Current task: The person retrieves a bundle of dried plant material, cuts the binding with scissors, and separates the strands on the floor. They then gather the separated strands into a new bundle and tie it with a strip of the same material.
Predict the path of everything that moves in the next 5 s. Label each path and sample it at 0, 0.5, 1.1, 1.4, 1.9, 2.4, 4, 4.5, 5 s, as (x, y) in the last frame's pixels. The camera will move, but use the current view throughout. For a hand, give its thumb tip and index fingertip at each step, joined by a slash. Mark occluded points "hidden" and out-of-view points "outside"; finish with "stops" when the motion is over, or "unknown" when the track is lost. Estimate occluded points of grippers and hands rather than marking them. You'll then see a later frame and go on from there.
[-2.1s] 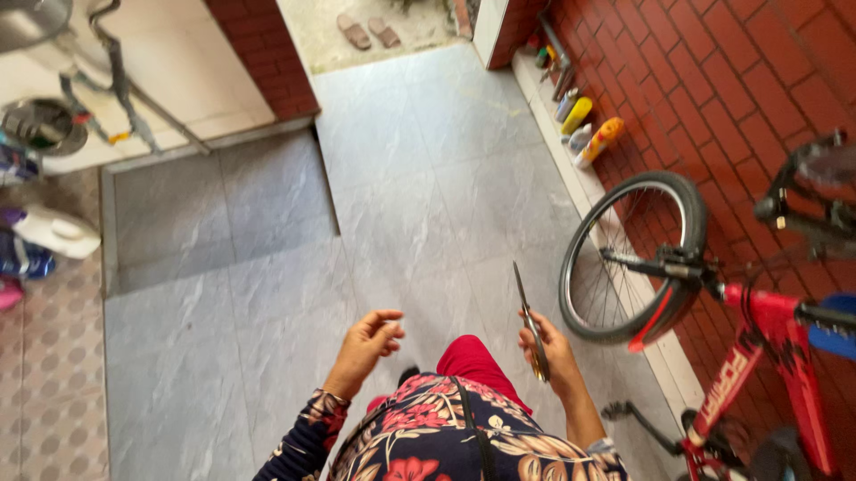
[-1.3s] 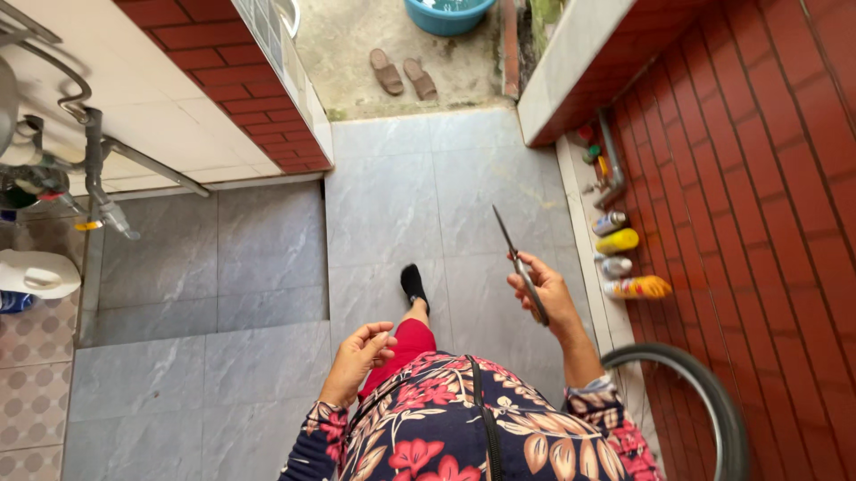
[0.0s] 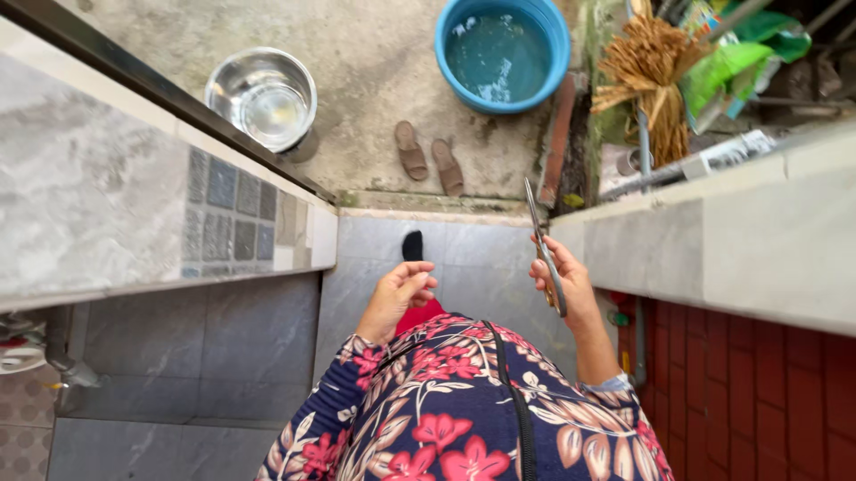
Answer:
metal scissors: (544, 254) (572, 188) (636, 159) (646, 180) (672, 185) (686, 174) hidden (645, 160) (643, 172)
bundle of dried stalks: (663, 127) (663, 127) (663, 127) (663, 127) (663, 127) (663, 127) (663, 127) (663, 127) (656, 93)
bundle of dried stalks: (646, 69) (646, 69) (646, 69) (646, 69) (646, 69) (646, 69) (654, 93) (653, 109) (675, 138)
left hand: (422, 276)/(429, 269) (429, 168)/(438, 167) (473, 118)/(480, 119) (501, 104)/(506, 107) (529, 104)/(533, 110) (527, 73)/(532, 78) (670, 64)/(675, 36) (672, 79)/(662, 52) (658, 90)/(650, 88)
right hand: (534, 262)/(535, 237) (560, 190)/(564, 177) (619, 155)/(631, 141) (630, 177)/(643, 170) (652, 180)/(675, 176) (666, 164)/(705, 164) (680, 229)/(709, 255) (634, 150)/(654, 166) (638, 159)/(647, 177)

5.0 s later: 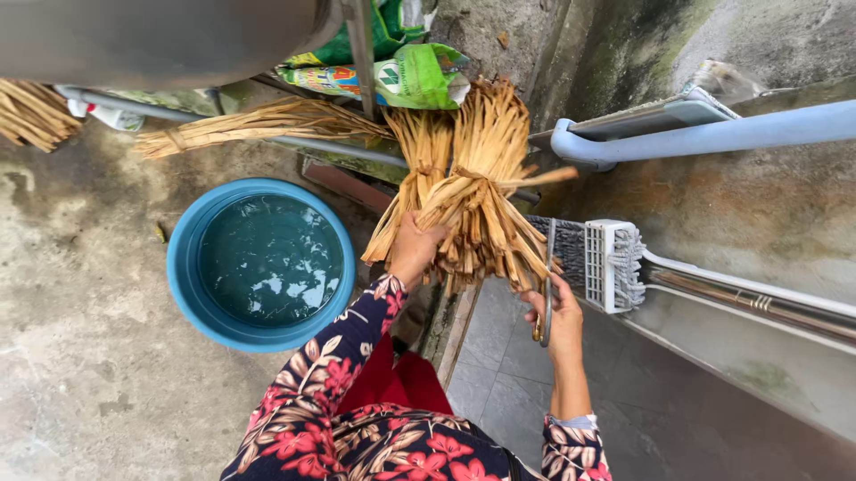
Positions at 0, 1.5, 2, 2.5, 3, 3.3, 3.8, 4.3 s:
metal scissors: (547, 287) (224, 388) (90, 426) outside outside outside outside hidden
bundle of dried stalks: (417, 174) outside outside outside outside outside outside outside
bundle of dried stalks: (488, 180) outside outside outside outside outside outside outside
left hand: (445, 225)/(428, 213) outside outside outside outside outside outside outside
right hand: (534, 293)/(548, 273) (229, 408)/(215, 379) (98, 444)/(86, 420) outside outside outside outside outside

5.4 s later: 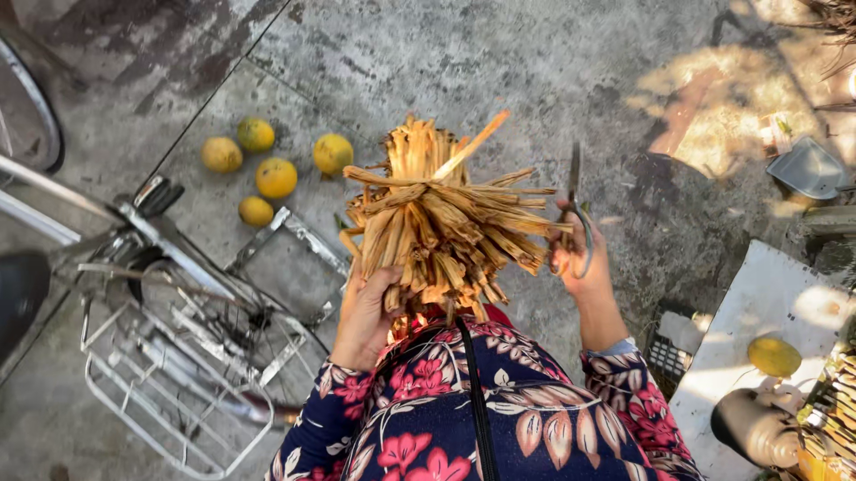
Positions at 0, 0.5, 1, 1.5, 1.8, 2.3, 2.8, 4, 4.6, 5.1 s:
metal scissors: (572, 214) outside outside outside outside outside outside outside outside outside
bundle of dried stalks: (372, 227) (333, 133) (340, 66) outside outside outside outside stops
bundle of dried stalks: (435, 207) (404, 125) (416, 58) outside outside outside outside stops
left hand: (395, 269)/(388, 249) (349, 61)/(344, 56) outside outside outside outside outside outside outside outside
right hand: (575, 217)/(559, 204) (547, 55)/(539, 51) outside outside outside outside outside outside outside outside

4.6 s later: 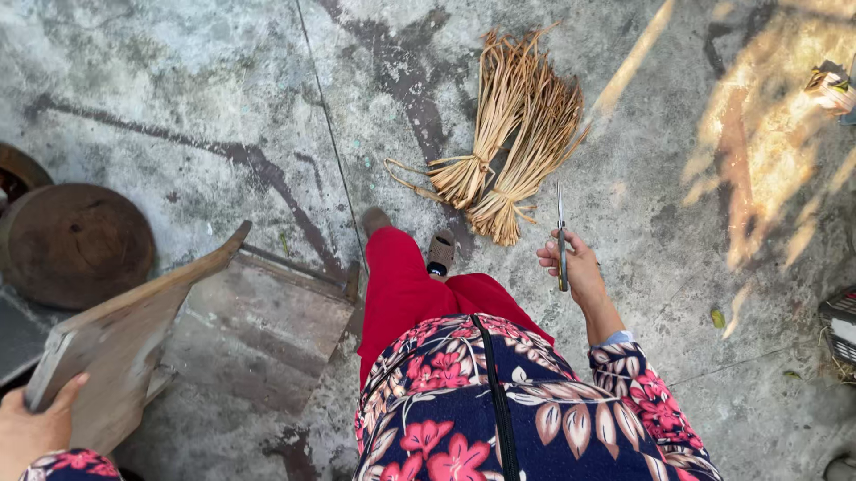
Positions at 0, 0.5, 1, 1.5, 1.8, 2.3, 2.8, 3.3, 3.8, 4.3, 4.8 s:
metal scissors: (562, 240) (487, 160) (483, 114) (454, 138) (395, 121) (421, 148) (422, 158) (421, 144) stops
bundle of dried stalks: (492, 120) (492, 120) (492, 120) (492, 120) (492, 120) (492, 120) (492, 120) (487, 134) (494, 138) (475, 100) (430, 47)
wooden chair: (227, 327) (213, 321) (335, 254) (335, 254) (335, 254) hidden hidden hidden hidden hidden hidden
dried binding strip: (479, 163) (479, 163) (479, 163) (479, 163) (479, 163) (479, 163) (479, 163) (479, 163) (479, 163) (477, 106) (420, 54)
left hand: (91, 370)/(47, 389) (71, 281)/(36, 275) (210, 150)/(218, 118) (279, 5)/outside (329, 28)/(348, 21) (360, 93)/(375, 94) (352, 103)/(371, 106) (330, 86)/(353, 94) (352, 84)/(371, 90) (419, 59)/(427, 66) (430, 39)/(437, 60)
right hand: (549, 244)/(551, 234) (486, 195)/(491, 192) (468, 173)/(476, 172) (435, 192)/(443, 200) (386, 155)/(398, 167) (404, 184)/(419, 188) (414, 203)/(429, 199) (473, 172)/(490, 177) (472, 175)/(500, 190) (471, 116)/(480, 121) (413, 72)/(424, 68)

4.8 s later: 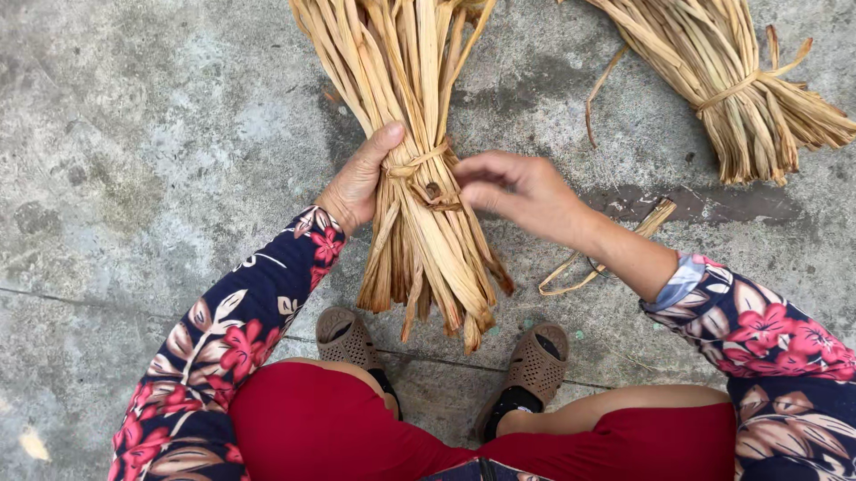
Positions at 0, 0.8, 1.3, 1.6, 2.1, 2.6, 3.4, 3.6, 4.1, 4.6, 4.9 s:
bundle of dried stalks: (408, 134) (423, 163) (423, 169) (426, 172) (423, 174) (419, 174) (430, 182) (424, 177) (423, 182) (404, 173) (412, 182)
dried binding strip: (421, 163) (431, 190) (433, 193) (432, 211) (431, 217) (426, 218) (428, 220) (420, 210) (425, 228) (471, 194) (487, 209)
left hand: (397, 128)/(431, 128) (432, 162)/(447, 150) (437, 162)/(445, 150) (440, 171)/(445, 156) (435, 179)/(439, 162) (430, 180)/(437, 165) (437, 186)/(449, 185) (429, 175)/(447, 184) (422, 171)/(447, 172) (392, 156)/(433, 160) (405, 176)/(441, 183)
right hand: (462, 199)/(454, 167) (453, 191)/(456, 184) (456, 194)/(463, 192) (450, 221)/(450, 208) (431, 268)/(432, 258) (441, 289)/(421, 283) (455, 223)/(455, 218) (452, 221)/(449, 221) (452, 229)/(469, 238) (506, 250)/(513, 247) (515, 232)/(520, 236)

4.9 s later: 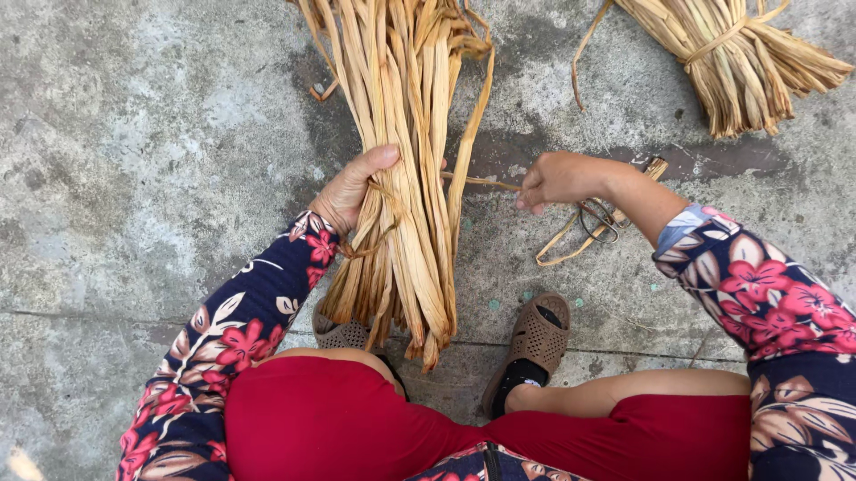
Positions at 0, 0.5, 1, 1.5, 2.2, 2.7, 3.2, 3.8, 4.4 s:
bundle of dried stalks: (401, 154) (433, 110) (459, 118) (455, 147) (446, 134) stops
dried binding strip: (479, 182) (441, 195) (484, 164) (513, 144) (387, 186) (312, 176) (286, 91) (384, 101) (331, 124)
left hand: (393, 148)/(431, 155) (452, 134)/(458, 105) (439, 151)/(430, 148) (432, 216)/(427, 176) (364, 166)/(382, 170) (188, 93)/(227, 102) (113, 61)/(139, 57) (203, 56)/(216, 55) (140, 122)/(145, 117)
right hand: (509, 202)/(515, 206) (461, 164)/(458, 114) (478, 149)/(488, 137) (461, 191)/(494, 156) (453, 169)/(470, 122) (397, 212)/(397, 216) (494, 122)/(478, 135) (557, 142)/(547, 142) (608, 49)/(603, 33)

